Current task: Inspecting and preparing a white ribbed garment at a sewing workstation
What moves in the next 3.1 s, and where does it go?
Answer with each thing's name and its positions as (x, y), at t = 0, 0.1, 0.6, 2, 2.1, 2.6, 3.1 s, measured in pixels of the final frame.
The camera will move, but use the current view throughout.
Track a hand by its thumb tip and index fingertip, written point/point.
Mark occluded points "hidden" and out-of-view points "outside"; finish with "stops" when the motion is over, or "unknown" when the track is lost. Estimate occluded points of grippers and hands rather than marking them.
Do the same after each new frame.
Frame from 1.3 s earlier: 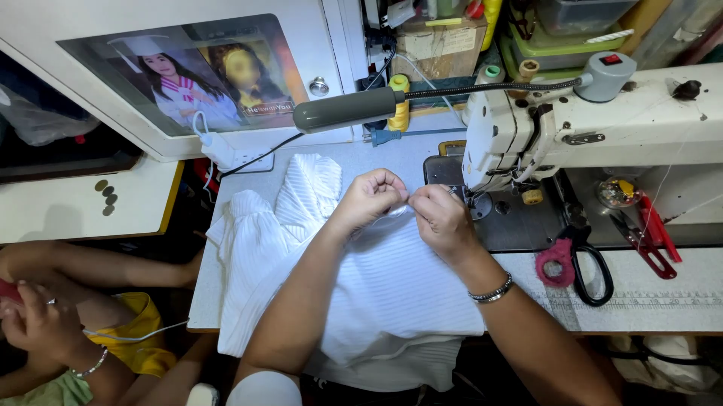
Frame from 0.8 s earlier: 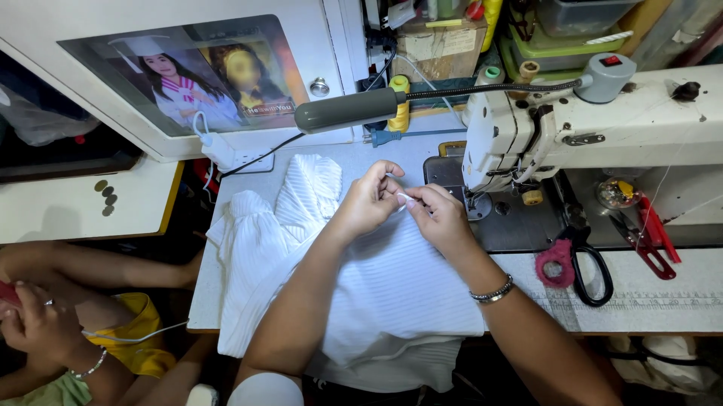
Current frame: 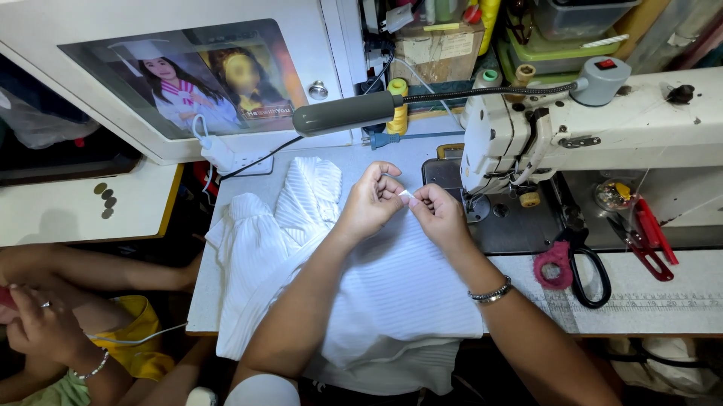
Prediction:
left hand: (406, 198)/(400, 174) (402, 197)/(397, 175) (378, 185)/(370, 166) (390, 185)/(382, 170) (389, 184)/(381, 170) (391, 185)/(384, 172) (393, 189)/(386, 180)

